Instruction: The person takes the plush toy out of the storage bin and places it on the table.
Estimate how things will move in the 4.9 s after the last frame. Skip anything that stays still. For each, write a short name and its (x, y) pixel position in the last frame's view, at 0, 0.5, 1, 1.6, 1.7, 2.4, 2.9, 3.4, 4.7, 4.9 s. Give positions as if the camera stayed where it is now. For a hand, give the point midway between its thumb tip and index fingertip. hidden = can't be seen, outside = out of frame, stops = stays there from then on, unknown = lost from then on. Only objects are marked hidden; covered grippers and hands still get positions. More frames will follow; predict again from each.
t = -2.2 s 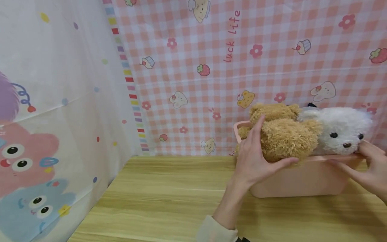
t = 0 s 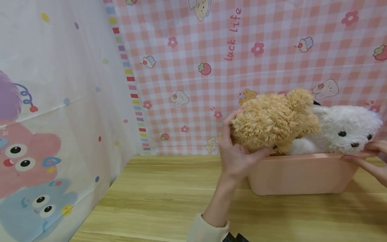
light brown teddy bear: (273, 125) (264, 119) (237, 110) (213, 114) (212, 119) (210, 143) (212, 149) stops
left hand: (254, 129) (241, 124) (216, 118) (199, 116) (199, 117) (200, 128) (204, 136) (206, 138) (205, 141) (207, 139)

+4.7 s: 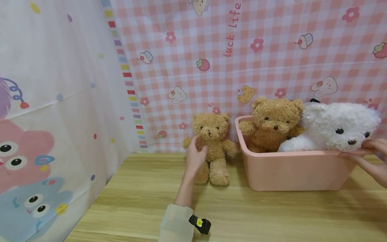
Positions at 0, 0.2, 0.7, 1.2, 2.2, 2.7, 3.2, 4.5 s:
golden brown teddy bear: (274, 125) (274, 125) (274, 125) (274, 125) (274, 125) (277, 125) (282, 128) (278, 132)
left hand: (203, 139) (206, 137) (219, 135) (242, 137) (257, 123) (258, 128) (254, 136) (269, 133)

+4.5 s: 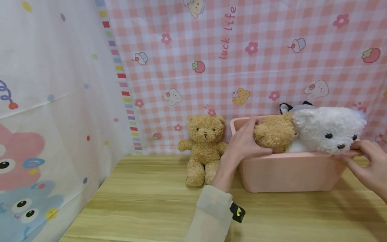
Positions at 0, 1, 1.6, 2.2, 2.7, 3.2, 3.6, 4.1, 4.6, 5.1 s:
golden brown teddy bear: (273, 134) (268, 135) (261, 123) (247, 120) (226, 112) (212, 108) (192, 113) (161, 119) (148, 135) (150, 156)
left hand: (264, 134) (258, 139) (244, 127) (225, 120) (203, 116) (188, 117) (173, 121) (145, 121) (132, 125) (142, 138)

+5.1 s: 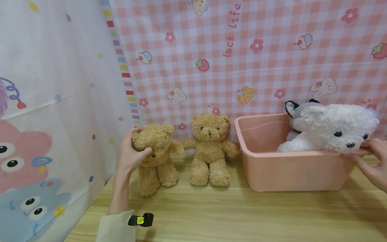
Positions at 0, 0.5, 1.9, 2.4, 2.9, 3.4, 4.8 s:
left hand: (147, 137) (146, 138) (155, 138) (154, 138) (157, 149) (165, 144) (224, 145)

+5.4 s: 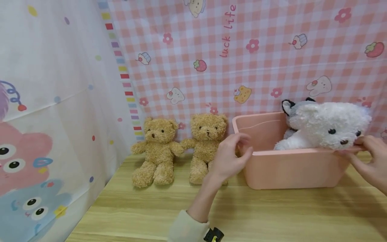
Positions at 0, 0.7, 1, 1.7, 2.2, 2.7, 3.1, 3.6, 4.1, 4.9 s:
white plush bear: (328, 127) (328, 127) (328, 127) (328, 128) (323, 131) (313, 132) (307, 132) (308, 134) (302, 133) (257, 116)
left hand: (248, 143) (272, 137) (279, 137) (278, 147) (276, 141) (268, 139) (271, 132) (288, 136) (280, 138) (245, 115)

